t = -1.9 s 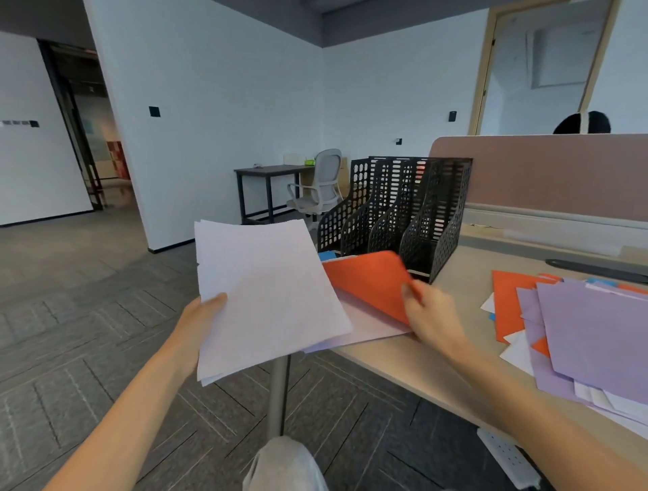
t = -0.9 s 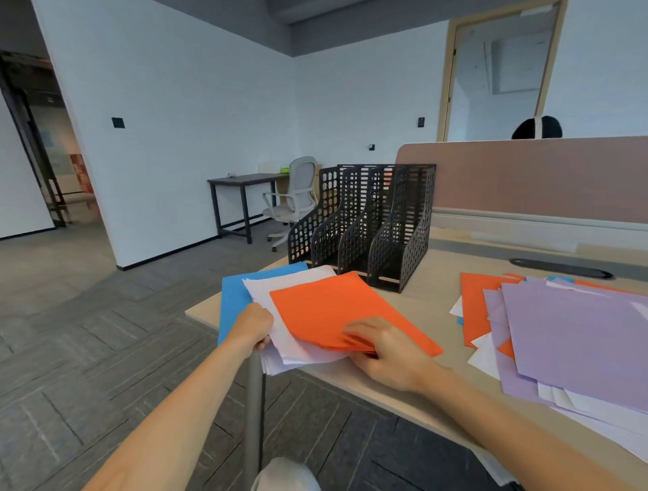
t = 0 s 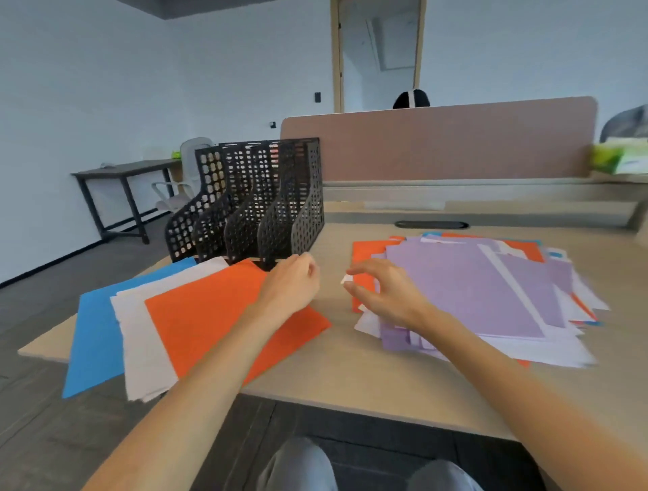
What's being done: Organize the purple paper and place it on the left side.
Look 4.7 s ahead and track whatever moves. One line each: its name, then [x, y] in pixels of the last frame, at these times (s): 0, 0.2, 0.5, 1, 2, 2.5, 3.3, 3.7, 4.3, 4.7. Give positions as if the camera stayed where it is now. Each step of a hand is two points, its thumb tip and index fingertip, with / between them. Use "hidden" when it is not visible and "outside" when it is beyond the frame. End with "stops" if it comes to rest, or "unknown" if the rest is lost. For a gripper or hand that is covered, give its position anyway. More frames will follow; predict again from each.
purple paper sheets: [466, 285] [466, 285] [466, 284] [498, 283] [487, 274] [482, 275] [508, 267] [556, 276] [611, 217] outside
white paper sheets: [526, 347] [526, 347] [526, 347] [526, 347] [461, 291] [467, 286] [502, 289] stops
left hand: [311, 263]/[312, 269] [387, 263]/[390, 271] [435, 277]/[413, 263] [434, 274]/[411, 263] [405, 274]/[376, 237] [432, 277]/[429, 264] [433, 280]/[425, 264] [430, 281]/[427, 266] [486, 256]/[487, 264] [542, 273]/[541, 264]
right hand: [349, 283]/[347, 275] [439, 280]/[431, 276] [472, 287]/[503, 266] [528, 287]/[547, 258] [502, 277]/[540, 257] [497, 263]/[521, 252] [548, 264]/[563, 272] [621, 273]/[625, 287] outside outside

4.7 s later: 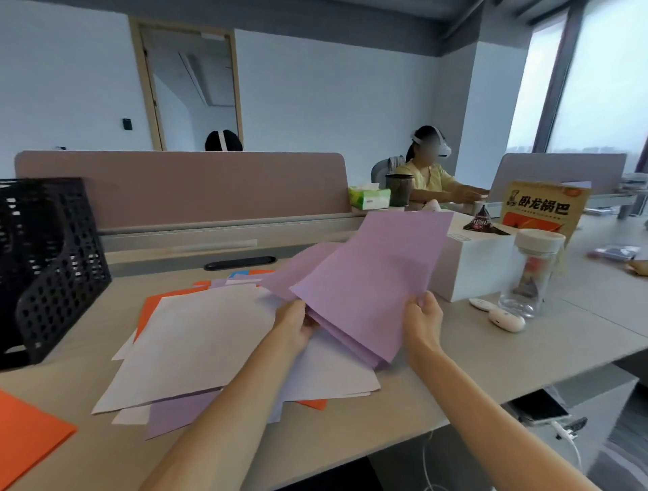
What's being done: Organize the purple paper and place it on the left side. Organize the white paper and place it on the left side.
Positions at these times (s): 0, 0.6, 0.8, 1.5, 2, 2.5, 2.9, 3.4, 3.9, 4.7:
purple paper sheets: [370, 283] [329, 341] [317, 345] [306, 307] [306, 234] [276, 269] outside outside outside outside
white paper sheets: [218, 344] [218, 344] [218, 344] [218, 344] [218, 344] [218, 344] [218, 344] [218, 344] [218, 344] [248, 340]
left hand: [313, 301]/[313, 293] [284, 304]/[271, 312] [287, 302]/[284, 304] [256, 271]/[252, 267] [239, 212]/[232, 201] [208, 261]/[205, 247] outside outside outside [173, 335]/[161, 333]
right hand: [415, 303]/[405, 300] [376, 325]/[368, 326] [363, 328]/[357, 332] [326, 279]/[336, 274] [344, 220]/[353, 212] [315, 262]/[311, 253] [42, 330]/[50, 343] outside outside/[27, 378] [240, 317]/[261, 304]

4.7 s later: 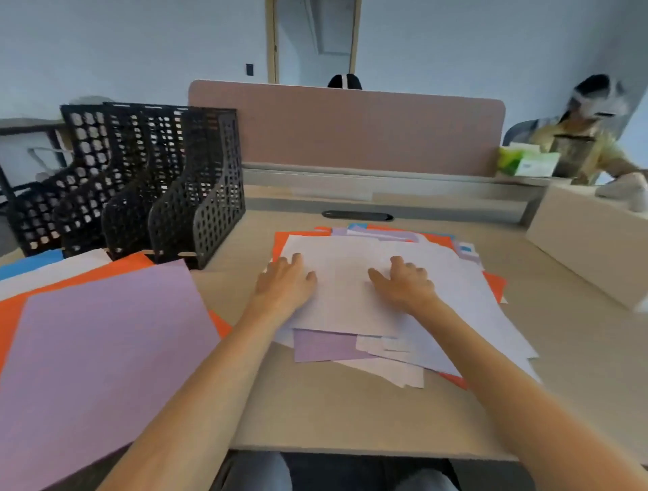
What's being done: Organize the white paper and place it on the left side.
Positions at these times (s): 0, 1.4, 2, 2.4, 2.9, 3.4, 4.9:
orange paper sheets: [61, 283] [61, 283] [61, 283] [61, 283] [61, 283] [61, 283] [94, 283]
purple paper sheets: [96, 364] [96, 364] [96, 364] [96, 364] [96, 364] [96, 364] [149, 340]
white paper sheets: [380, 294] [452, 307] [441, 308] [466, 293] [477, 192] [449, 205] outside
left hand: [310, 271]/[296, 266] [376, 265]/[373, 258] [364, 257]/[364, 252] [358, 250]/[360, 246] [382, 165]/[387, 178] [384, 188]/[378, 182] outside
right hand: [374, 268]/[392, 260] [496, 295]/[488, 292] [483, 288]/[487, 280] [519, 275]/[519, 271] [518, 199]/[526, 193] [475, 222]/[477, 207] [1, 370]/[16, 345]

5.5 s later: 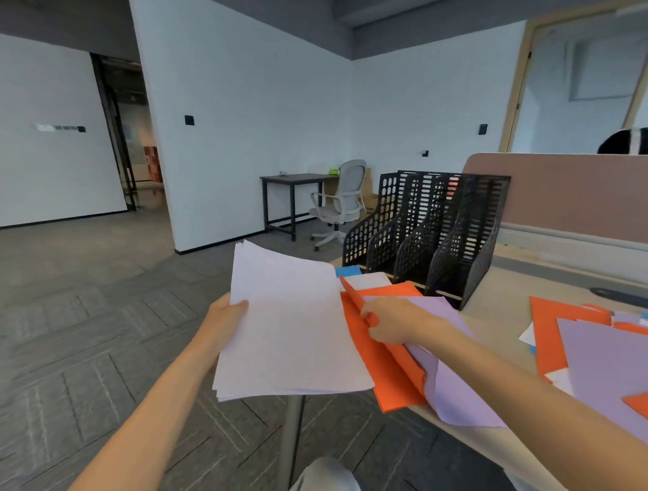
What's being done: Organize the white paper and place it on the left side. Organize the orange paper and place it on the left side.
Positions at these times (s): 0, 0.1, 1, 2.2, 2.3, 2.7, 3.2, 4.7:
orange paper sheets: [390, 359] [386, 364] [404, 345] [434, 290] stops
purple paper sheets: [458, 359] [454, 364] [459, 353] [425, 348] stops
white paper sheets: [289, 326] [288, 333] [284, 334] [331, 334] [392, 280] stops
orange paper sheets: [638, 404] [638, 404] [638, 404] [638, 404] [638, 404] [638, 404] outside outside
single purple sheet: [602, 364] [602, 364] [602, 364] [602, 364] [602, 364] [602, 364] [614, 394] [550, 363]
left hand: [243, 307]/[256, 299] [241, 317]/[254, 311] [238, 317]/[251, 313] [324, 298]/[322, 292] [350, 287]/[353, 282] [559, 322]/[564, 319] [631, 362]/[580, 305] [629, 362]/[597, 339]
right hand: [371, 328]/[363, 316] [356, 353]/[369, 328] [377, 325]/[377, 311] [369, 321]/[372, 301] [395, 308]/[394, 292] [606, 346]/[597, 328] outside outside

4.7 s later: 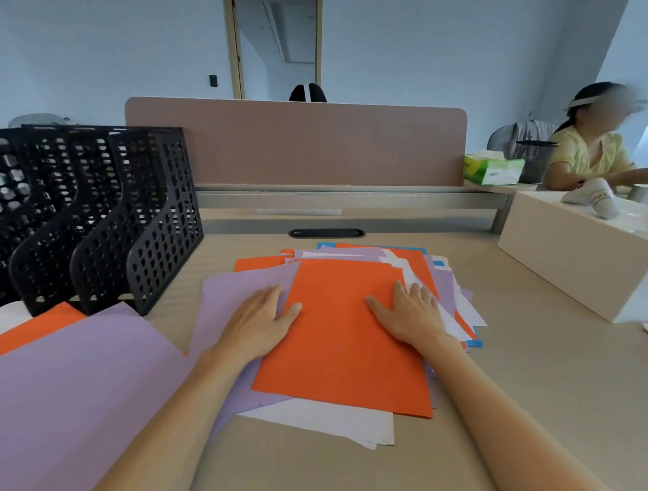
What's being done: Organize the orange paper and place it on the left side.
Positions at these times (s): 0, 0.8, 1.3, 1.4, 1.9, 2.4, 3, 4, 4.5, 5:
orange paper sheets: [344, 334] [354, 315] [437, 304] [440, 303] [411, 245] [343, 326] [343, 320] [579, 203] [585, 233] [401, 255]
single purple sheet: [243, 334] [244, 334] [278, 329] [278, 329] [265, 326] [239, 322] [274, 364] stops
left hand: [297, 303]/[281, 286] [301, 306]/[287, 286] [308, 305]/[299, 285] [306, 304]/[297, 286] [301, 292]/[314, 297] [281, 274]/[303, 284] [288, 296]/[300, 281] [428, 197]/[415, 185] [431, 238]/[429, 235] [291, 236]/[294, 251]
right hand: [368, 296]/[398, 283] [399, 263]/[393, 267] [466, 279]/[464, 279] [468, 285]/[461, 281] [450, 239]/[438, 237] [378, 281]/[379, 280] [374, 277]/[383, 268] [568, 186]/outside [535, 253]/[542, 239] [408, 238]/[396, 242]

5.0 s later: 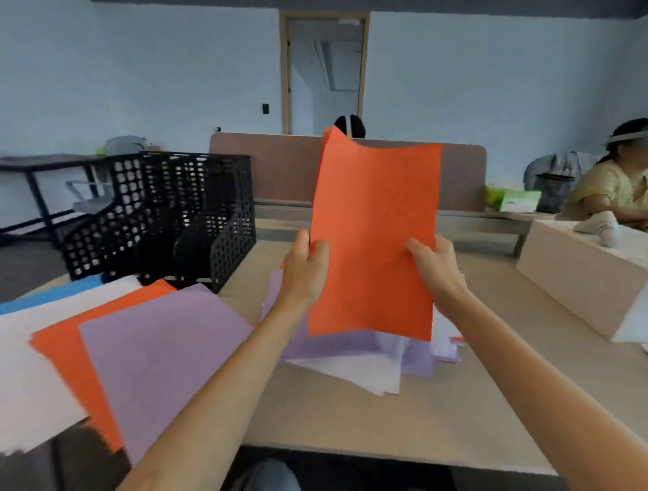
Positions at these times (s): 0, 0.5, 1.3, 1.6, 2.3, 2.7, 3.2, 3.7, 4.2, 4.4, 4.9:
purple paper sheets: [162, 354] [162, 354] [162, 354] [162, 354] [209, 367] [207, 365] [215, 349] [264, 300] [260, 296] [249, 297] [260, 288]
orange paper sheets: [375, 241] [171, 351] [166, 358] [133, 365] [103, 384] [99, 386] [104, 385] [131, 371] [114, 357] [116, 355] [130, 360]
left hand: [321, 240]/[322, 251] [88, 335]/[84, 322] [75, 351]/[65, 341] [52, 359]/[68, 350] [16, 378]/[32, 368] [19, 375]/[32, 370] [25, 372]/[38, 368] [65, 364]/[14, 360] [8, 375]/outside [27, 364]/outside [44, 367]/outside
right hand: [407, 248]/[397, 251] [210, 315]/[207, 318] [205, 311]/[205, 316] [191, 318]/[181, 328] [181, 333]/[208, 310] [194, 317]/[206, 312] [215, 310]/[216, 294] [295, 250]/[287, 248] [305, 250]/[304, 256] [297, 259]/[297, 264] [309, 261]/[307, 265]

